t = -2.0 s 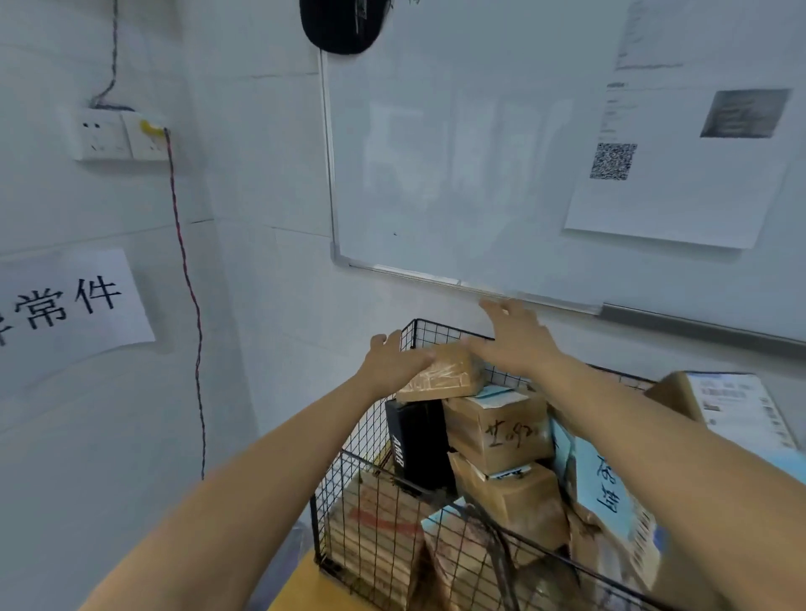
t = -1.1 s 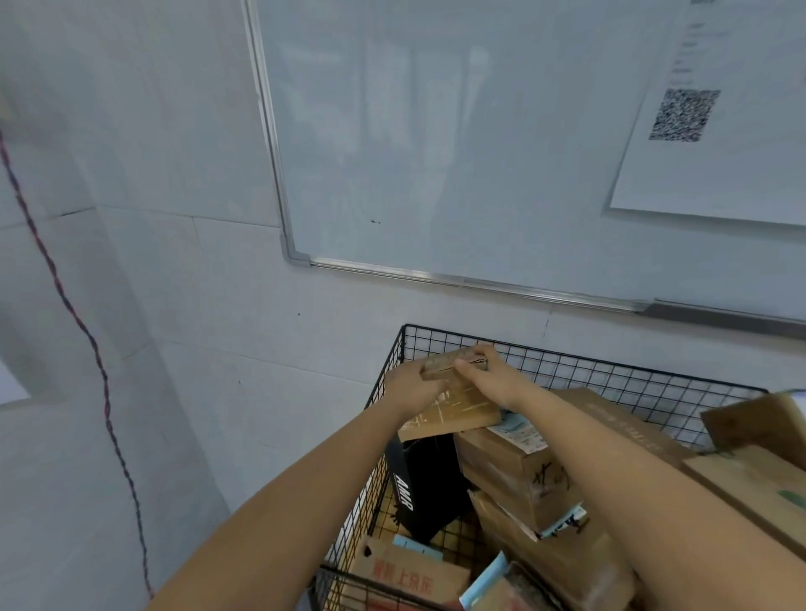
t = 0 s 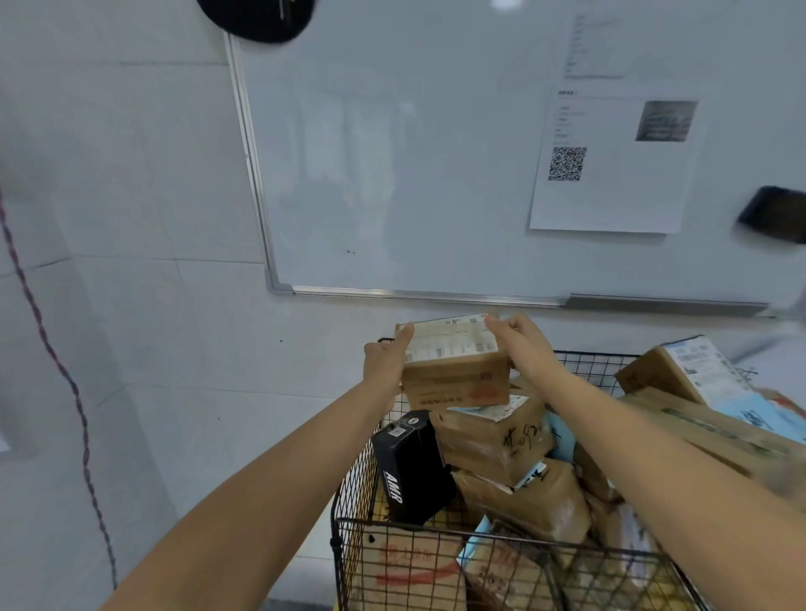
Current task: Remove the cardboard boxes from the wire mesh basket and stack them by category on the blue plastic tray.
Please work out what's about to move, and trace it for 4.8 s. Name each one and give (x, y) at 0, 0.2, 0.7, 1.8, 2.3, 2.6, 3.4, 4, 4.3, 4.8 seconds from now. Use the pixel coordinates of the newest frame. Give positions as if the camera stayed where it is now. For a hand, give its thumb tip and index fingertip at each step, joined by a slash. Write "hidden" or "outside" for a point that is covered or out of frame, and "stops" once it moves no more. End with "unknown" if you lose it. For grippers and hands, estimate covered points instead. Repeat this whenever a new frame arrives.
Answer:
small flat cardboard box with blue 超期 note: (455, 363) (455, 358) (514, 339) outside outside outside outside outside outside outside
left hand: (411, 324)/(395, 346) (424, 320)/(398, 335) (471, 316)/(448, 319) outside outside outside outside outside outside outside
right hand: (484, 315)/(493, 332) (496, 322)/(507, 317) (569, 314)/(576, 317) outside outside outside outside outside outside outside

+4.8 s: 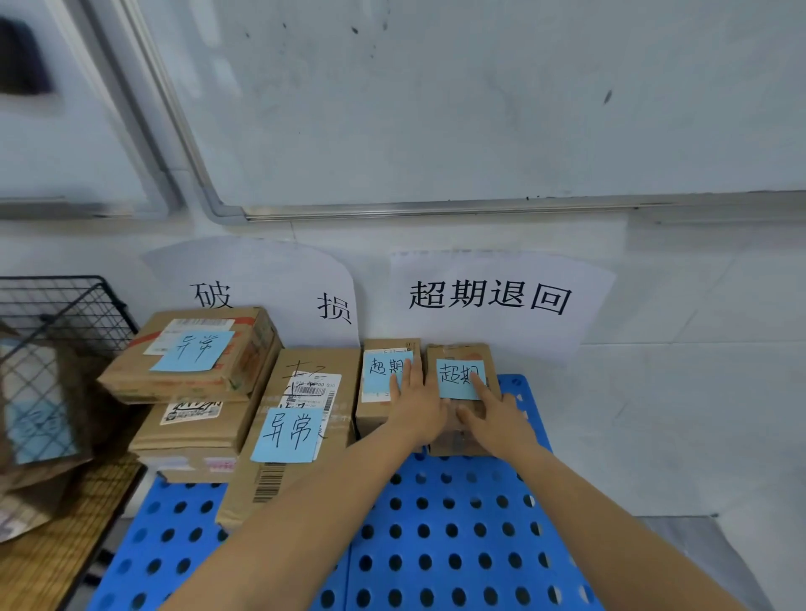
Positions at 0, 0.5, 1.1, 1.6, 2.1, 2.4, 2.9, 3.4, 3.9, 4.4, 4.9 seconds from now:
left hand: (445, 394)/(431, 354) (372, 363)/(346, 327) outside outside outside outside outside outside outside outside outside
right hand: (459, 401)/(475, 367) (417, 346)/(443, 294) outside outside outside outside outside outside outside outside outside

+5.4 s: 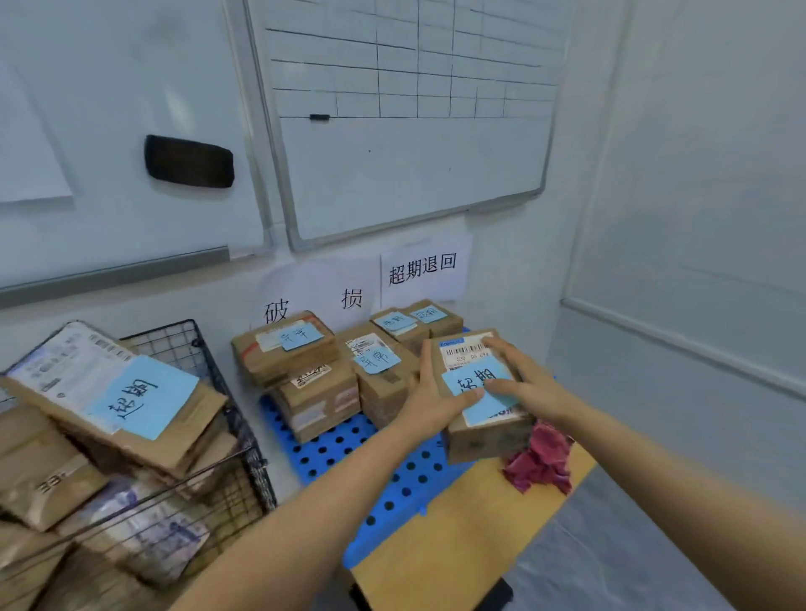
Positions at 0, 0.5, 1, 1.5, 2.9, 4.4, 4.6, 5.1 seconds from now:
cardboard box with green print, barcode label and blue 超期 note: (479, 394) (494, 376) (459, 353) (442, 360) (444, 368) stops
long cardboard box with white shipping label and blue 超期 note: (116, 397) (116, 397) (116, 397) (116, 397) (116, 397) (135, 397) (138, 390) (135, 339)
left hand: (489, 387)/(427, 334) (497, 370)/(457, 350) (458, 339)/(424, 334) (443, 351)/(404, 341) (337, 337)/(280, 331) (180, 417)/(43, 396) (175, 429)/(65, 375) (190, 372)/(79, 274)
right hand: (482, 382)/(479, 343) (500, 368)/(493, 337) (461, 345)/(456, 321) (441, 354)/(435, 333) (354, 325)/(332, 290) (160, 387)/(102, 333) (159, 391)/(104, 329) (154, 351)/(132, 275)

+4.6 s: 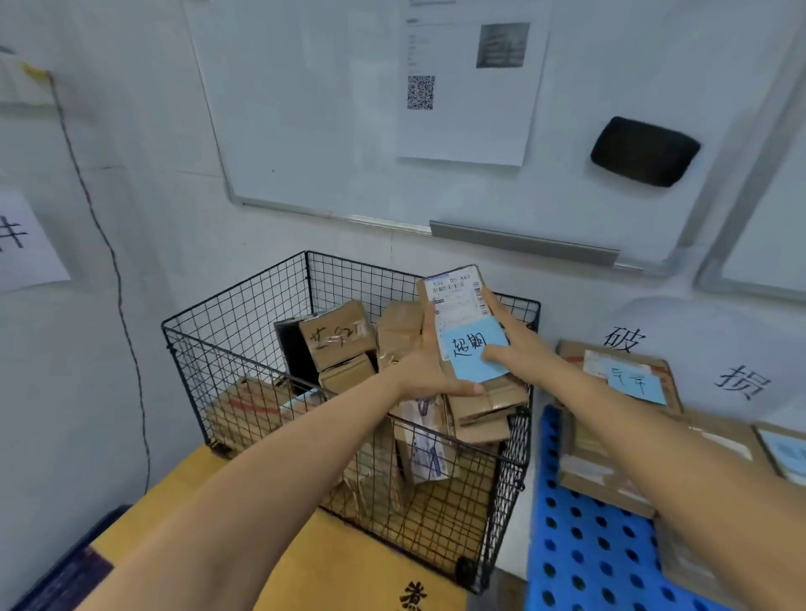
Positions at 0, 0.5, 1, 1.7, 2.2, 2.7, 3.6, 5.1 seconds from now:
long cardboard box with white shipping label and blue 超期 note: (471, 340) (488, 303) (662, 347) outside outside outside outside hidden
left hand: (474, 390)/(441, 302) (514, 362)/(490, 235) (668, 440)/(706, 276) outside outside outside outside (301, 343)/(262, 291)
right hand: (483, 352)/(479, 283) (499, 322)/(523, 250) (665, 381)/(724, 287) outside outside outside outside (318, 325)/(334, 265)

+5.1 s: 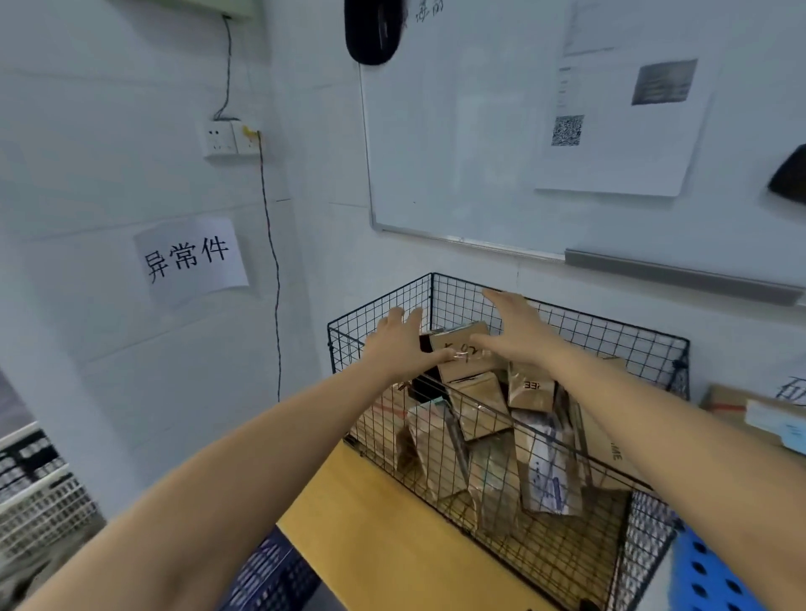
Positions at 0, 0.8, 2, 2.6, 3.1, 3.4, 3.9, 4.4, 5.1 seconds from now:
cardboard box with black handwriting and blue 异常 note: (466, 353) (465, 350) (463, 271) (625, 277) outside outside outside outside outside
left hand: (453, 351)/(419, 303) (454, 325)/(438, 306) (451, 291)/(463, 255) (598, 304)/(631, 237) outside outside outside/(798, 523) outside/(758, 543) outside/(789, 579)
right hand: (465, 337)/(479, 285) (456, 316)/(466, 298) (463, 282)/(481, 248) (625, 289)/(671, 233) outside outside outside outside outside

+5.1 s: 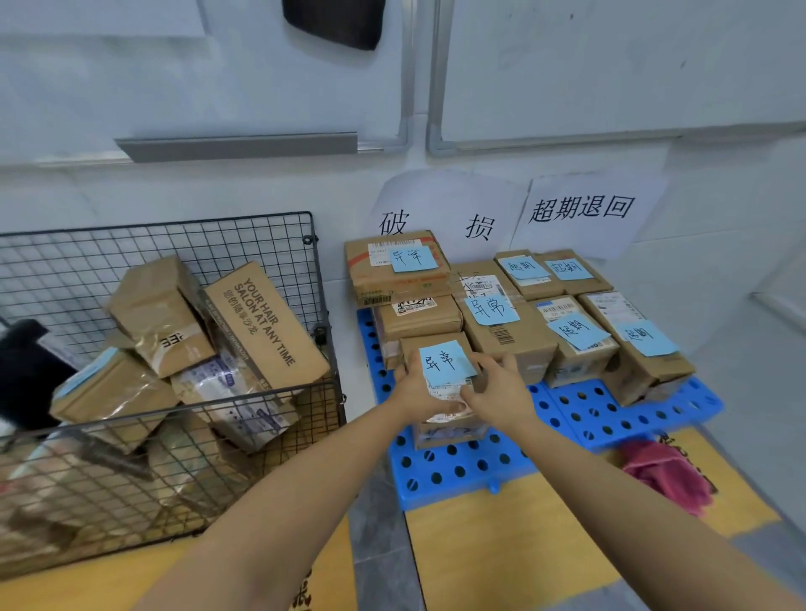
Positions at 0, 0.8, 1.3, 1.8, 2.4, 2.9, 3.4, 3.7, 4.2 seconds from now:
taped cardboard box with black letters and blue 异常 note: (161, 315) (161, 315) (161, 315) (148, 314) (161, 310) (109, 291) (86, 262) (161, 205) (491, 249)
left hand: (460, 412)/(424, 361) (326, 296)/(259, 215) (73, 313)/(2, 254) (75, 338)/(54, 286) (113, 354)/(106, 292) (93, 325)/(92, 268) (41, 317)/(93, 235) (123, 252)/(156, 170) (510, 299)/(494, 239)
right hand: (461, 387)/(468, 351) (355, 276)/(371, 210) (114, 287)/(128, 211) (96, 304)/(112, 255) (110, 303)/(130, 263) (87, 277)/(84, 223) (71, 262)/(75, 179) (137, 208)/(151, 104) (512, 265)/(521, 148)

